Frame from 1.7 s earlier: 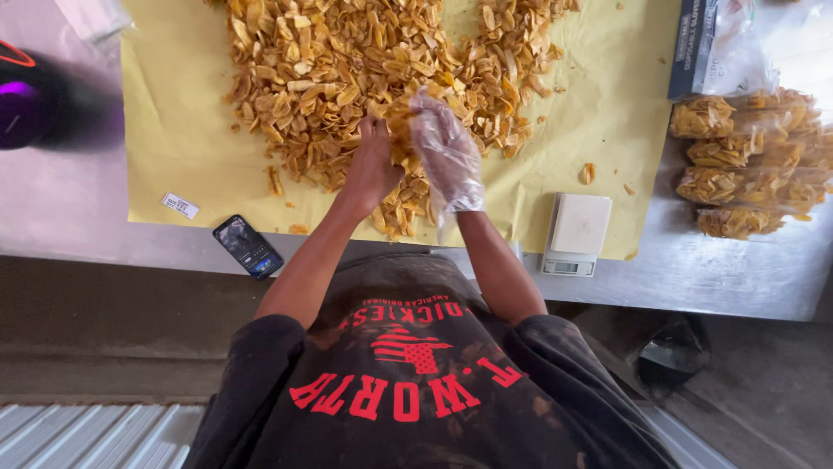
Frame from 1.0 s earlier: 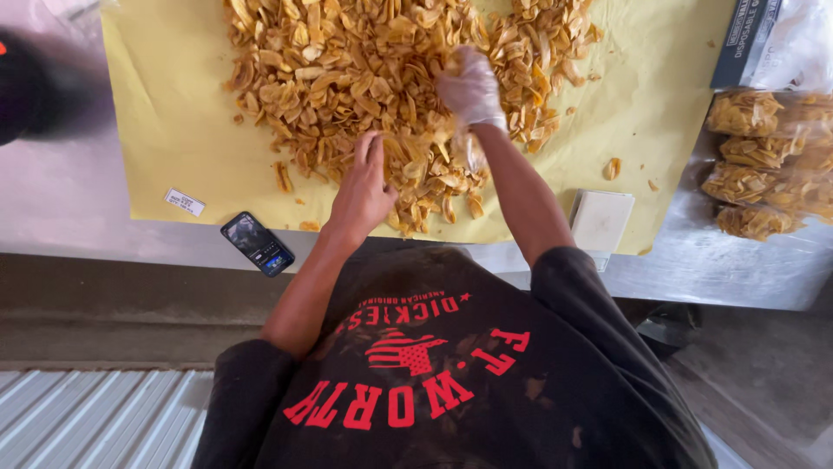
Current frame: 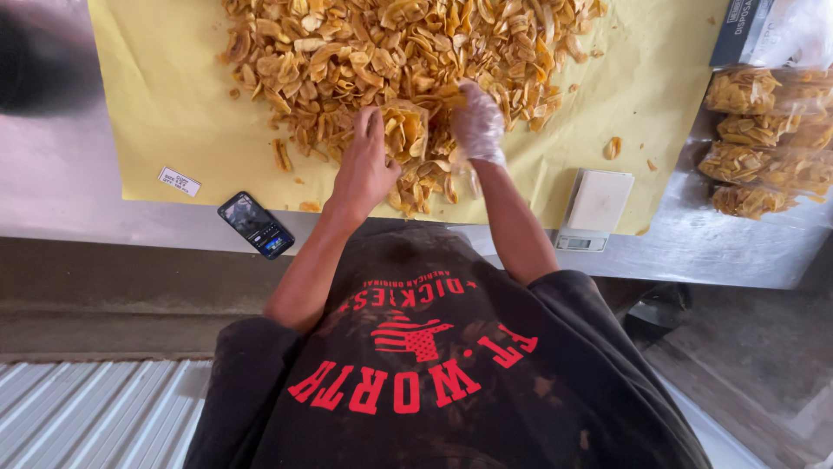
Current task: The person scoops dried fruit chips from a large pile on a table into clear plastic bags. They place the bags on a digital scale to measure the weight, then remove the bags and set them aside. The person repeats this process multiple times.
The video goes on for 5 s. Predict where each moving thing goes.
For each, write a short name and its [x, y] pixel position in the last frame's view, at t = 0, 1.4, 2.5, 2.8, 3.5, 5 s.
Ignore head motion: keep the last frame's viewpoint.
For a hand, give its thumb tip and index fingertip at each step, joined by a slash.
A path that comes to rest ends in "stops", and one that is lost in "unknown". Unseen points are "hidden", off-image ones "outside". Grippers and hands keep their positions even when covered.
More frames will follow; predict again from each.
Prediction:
clear plastic bag of fruit chips: [405, 135] [385, 180] [421, 222] [583, 211] [616, 204] [585, 201]
left hand: [393, 162]/[377, 111] [355, 183]/[363, 161] [408, 223]/[430, 192] [555, 206]/[592, 184] [620, 192]/[618, 163] [427, 216]/[421, 212]
right hand: [457, 101]/[449, 90] [418, 179]/[427, 171] [474, 230]/[484, 213] [618, 228]/[619, 234] [693, 238]/[701, 236] [580, 214]/[604, 210]

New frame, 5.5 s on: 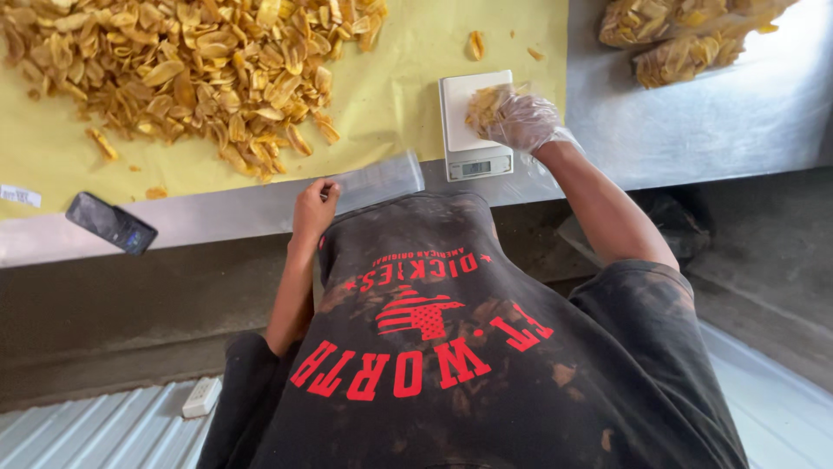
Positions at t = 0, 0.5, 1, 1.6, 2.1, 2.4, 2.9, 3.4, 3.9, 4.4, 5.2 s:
clear plastic bag of fruit chips: [488, 111] [494, 106] [504, 107] [505, 107] [499, 101] [497, 103] [509, 104] [509, 106] [509, 106] [509, 106] [493, 102]
few dried fruit chips: hidden hidden hidden hidden hidden hidden [529, 97] [545, 84] hidden hidden hidden
left hand: [338, 186]/[335, 186] [337, 190]/[334, 191] [337, 189]/[333, 189] [337, 189]/[333, 190] [338, 187]/[334, 188] [336, 187]/[333, 188] [335, 186]/[331, 188] [335, 187]/[331, 189] [315, 203]/[313, 205] [305, 203]/[312, 215] [303, 203]/[310, 216]
right hand: [480, 125]/[504, 113] [487, 128]/[508, 92] [516, 112]/[530, 106] [511, 111]/[531, 110] [497, 120]/[520, 111] [494, 116]/[514, 104] [532, 113]/[531, 112] [559, 86]/[561, 84] [566, 85]/[570, 89] [545, 112]/[547, 107] [507, 105]/[519, 101]

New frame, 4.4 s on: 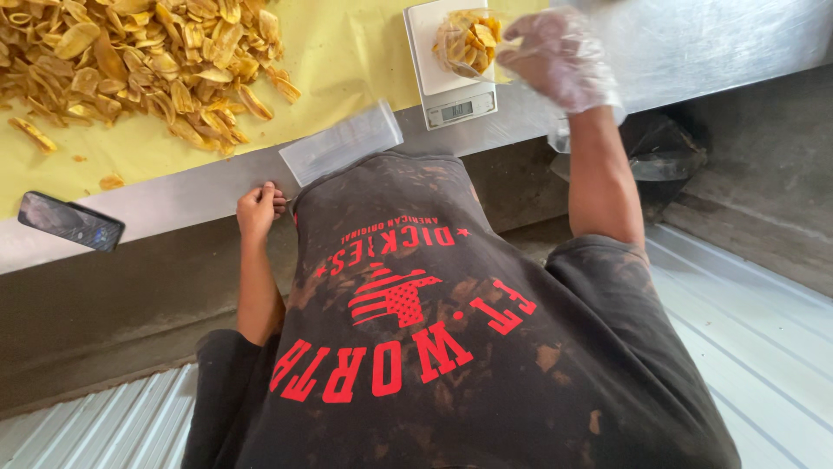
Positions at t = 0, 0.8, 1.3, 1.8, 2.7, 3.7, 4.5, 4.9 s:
left hand: [271, 180]/[281, 193] [269, 181]/[279, 194] [274, 180]/[285, 194] [287, 174]/[300, 191] [268, 172]/[278, 188] stops
right hand: [509, 47]/[511, 40] [469, 43]/[482, 36] [501, 38]/[508, 43] outside [563, 20]/[578, 29] [473, 51]/[494, 50] [485, 49]/[499, 51] [494, 71]/[510, 61]

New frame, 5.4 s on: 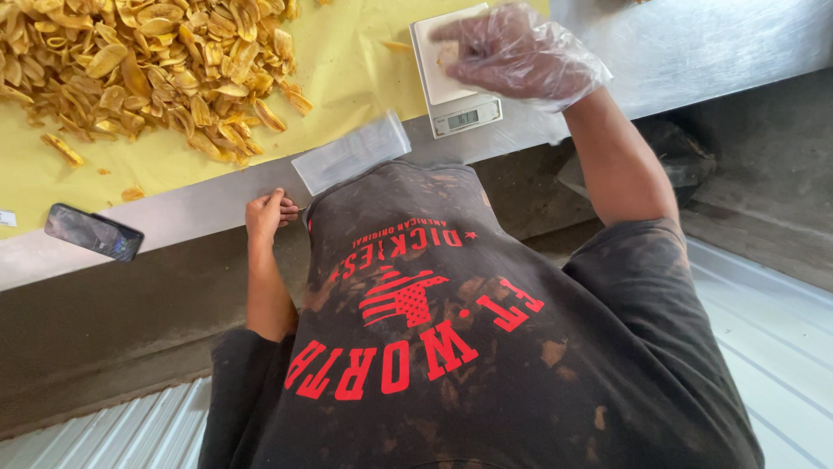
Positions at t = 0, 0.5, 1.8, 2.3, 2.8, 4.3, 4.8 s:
clear plastic bag of fruit chips: [453, 56] [453, 56] [506, 108] [751, 59] outside hidden hidden
left hand: [281, 184]/[291, 200] [287, 155]/[283, 156] [443, 114]/[451, 82] [675, 46]/[698, 35] outside [352, 163]/[331, 117] [333, 118]/[298, 76]
right hand: [457, 71]/[449, 50] [532, 10]/[543, 3] [514, 124]/[517, 125] [742, 84]/[739, 94] outside [498, 236]/[499, 240] [491, 253]/[490, 256]

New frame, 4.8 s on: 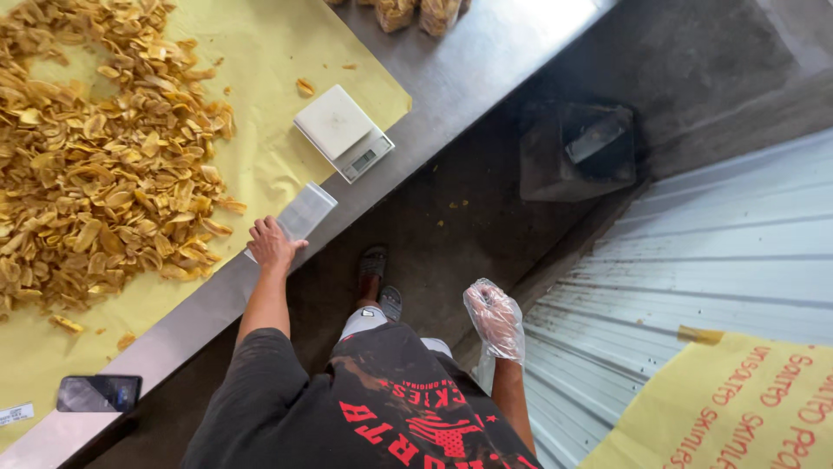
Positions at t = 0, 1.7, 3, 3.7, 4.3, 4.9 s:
empty clear plastic bag: hidden [315, 250] [405, 155] [415, 154] [385, 192] [314, 247]
left hand: [308, 242]/[270, 220] [273, 242]/[265, 243] [362, 126]/[360, 106] [371, 134]/[361, 132] [372, 193]/[360, 179] [294, 267]/[286, 236]
right hand: [469, 293]/[472, 297] [362, 237]/[363, 211] [401, 143]/[383, 131] [396, 138]/[388, 129] [376, 174]/[362, 177] [321, 237]/[311, 239]

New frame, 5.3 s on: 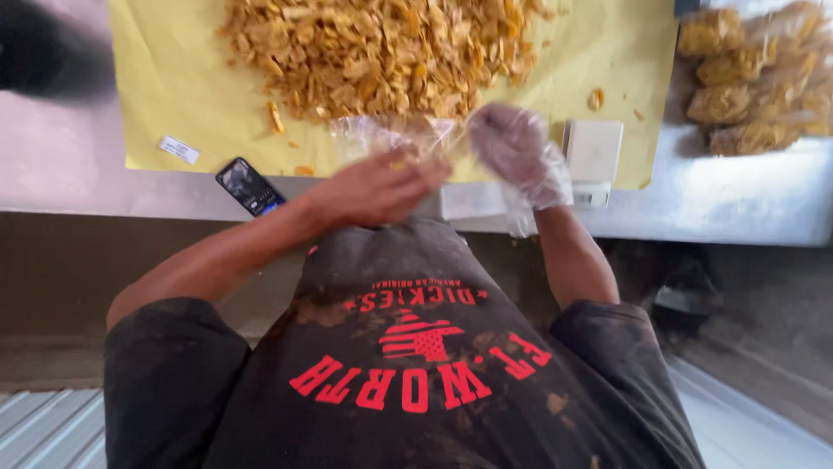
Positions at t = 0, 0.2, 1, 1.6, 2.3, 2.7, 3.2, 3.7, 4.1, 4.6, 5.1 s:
empty clear plastic bag: [394, 135] [444, 129] [484, 142] [424, 145] [467, 124] [454, 119] [441, 188] [376, 138] [323, 173] [296, 193] [256, 178]
left hand: [418, 196]/[442, 176] [413, 162]/[419, 142] [472, 166]/[476, 161] [486, 156]/[537, 150] [472, 184]/[518, 183] [464, 202]/[508, 198] [416, 165]/[419, 149] [321, 117]/[323, 108] [307, 181]/[313, 159] [271, 192]/[279, 168] [225, 183]/[231, 153]
right hand: [471, 134]/[471, 140] [489, 134]/[487, 139] [515, 152]/[519, 154] [468, 145]/[474, 129] [468, 148]/[496, 119] [420, 98]/[436, 62] [407, 209]/[394, 172] [400, 139]/[401, 135] [336, 162]/[340, 162] [306, 118]/[363, 64] [327, 118]/[329, 75]

